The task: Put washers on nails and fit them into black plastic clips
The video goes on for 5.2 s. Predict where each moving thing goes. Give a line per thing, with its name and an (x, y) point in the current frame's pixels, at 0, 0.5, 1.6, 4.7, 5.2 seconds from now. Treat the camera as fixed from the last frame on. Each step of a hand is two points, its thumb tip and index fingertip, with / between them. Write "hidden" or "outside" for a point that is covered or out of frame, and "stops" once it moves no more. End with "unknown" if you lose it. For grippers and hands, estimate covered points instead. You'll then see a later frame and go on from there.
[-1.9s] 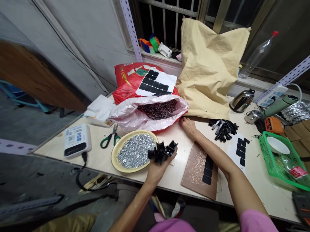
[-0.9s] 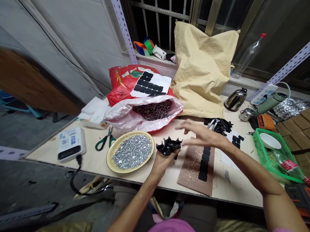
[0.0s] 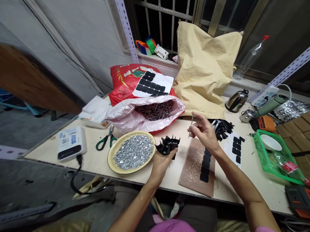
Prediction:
bunch of black plastic clips: (168, 146) (172, 148) (156, 150) hidden hidden
long metal nail: (191, 126) (176, 137) hidden hidden hidden
left hand: (178, 149)/(174, 146) (181, 150)/(178, 149) (165, 151)/(162, 149) unknown
right hand: (190, 127)/(190, 114) (178, 133)/(174, 134) unknown

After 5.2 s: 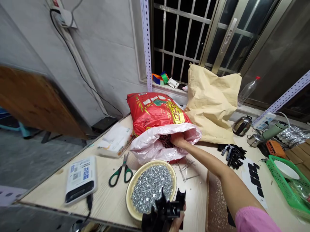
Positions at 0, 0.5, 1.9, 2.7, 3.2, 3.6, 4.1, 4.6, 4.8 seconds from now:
bunch of black plastic clips: hidden (166, 214) (170, 213) (157, 217) (153, 205) (168, 186) (191, 183) (188, 190) (172, 191)
long metal nail: hidden hidden hidden hidden hidden (187, 151) (208, 177) hidden hidden

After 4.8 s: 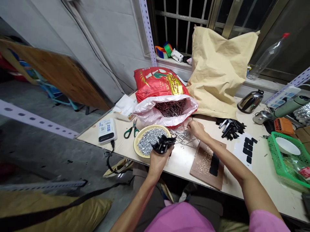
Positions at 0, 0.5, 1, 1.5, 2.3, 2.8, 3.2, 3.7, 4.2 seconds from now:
bunch of black plastic clips: (163, 144) (169, 138) (180, 138) (179, 134) (187, 125) (190, 124) (195, 126) (188, 125) (191, 129)
long metal nail: hidden (192, 121) (182, 129) hidden hidden hidden hidden hidden hidden
left hand: (175, 148)/(171, 146) (180, 142)/(177, 141) (188, 144)/(184, 141) (191, 138)/(186, 136) (188, 129)/(186, 125) (191, 130)/(189, 128) (195, 133)/(193, 129) (190, 124)/(187, 126) (188, 130)/(181, 134)
right hand: (189, 125)/(188, 128) (192, 122)/(190, 124) (185, 130)/(186, 124) (187, 136)/(184, 131) (190, 126)/(188, 124) (192, 125)/(186, 121) (193, 126)/(191, 122) (189, 126)/(194, 123) (195, 128)/(199, 127)

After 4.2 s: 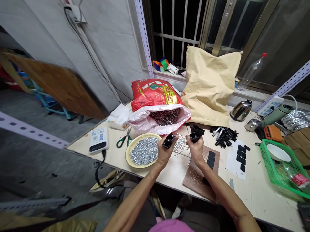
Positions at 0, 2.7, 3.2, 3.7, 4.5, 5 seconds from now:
bunch of black plastic clips: (183, 137) (184, 142) (184, 138) (183, 134) (184, 146) (176, 148)
left hand: (179, 137)/(173, 142) (182, 144)/(177, 138) unknown

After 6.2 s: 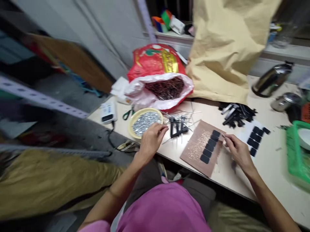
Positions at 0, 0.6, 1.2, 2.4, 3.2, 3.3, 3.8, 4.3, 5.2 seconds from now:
long metal nail: (223, 135) (178, 125) (160, 117) (149, 114) (156, 119) (156, 118) (157, 117) (157, 118) (164, 120)
small silver washer: hidden hidden hidden (141, 113) (151, 117) (152, 117) (151, 116) (151, 117) (157, 118)
left hand: (161, 124)/(163, 125) (145, 119)/(148, 118) (147, 119)/(149, 119) (140, 110)/(142, 114) (150, 115)/(154, 117) (150, 115)/(154, 117) (150, 115)/(152, 118) (150, 116)/(153, 118) (157, 117)/(158, 118)
right hand: (222, 136)/(220, 137) (181, 125)/(179, 127) (161, 118)/(160, 120) (152, 118)/(146, 114) (156, 119)/(159, 123) (156, 118)/(159, 122) (160, 117)/(161, 119) (158, 118)/(162, 121) (165, 121)/(168, 124)

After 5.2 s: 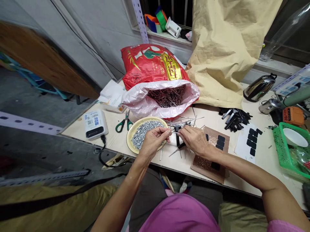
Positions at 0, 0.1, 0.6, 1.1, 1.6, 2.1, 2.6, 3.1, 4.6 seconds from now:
long metal nail: (175, 132) (176, 133) (225, 144) (222, 141) (223, 145) (224, 163) (213, 184) hidden hidden
left hand: (173, 131)/(170, 132) (176, 132)/(172, 133) (204, 164)/(207, 153) (205, 166)/(211, 153) (203, 164)/(211, 153) (203, 164)/(210, 153) (183, 147)/(180, 142) (185, 145)/(185, 141) (160, 129)/(157, 129)
right hand: (178, 133)/(179, 136) (178, 134)/(179, 139) (230, 144)/(226, 145) (228, 139)/(226, 142) (228, 147)/(225, 150) (228, 173)/(224, 176) (213, 188)/(213, 193) (186, 181)/(179, 180) (174, 136)/(168, 134)

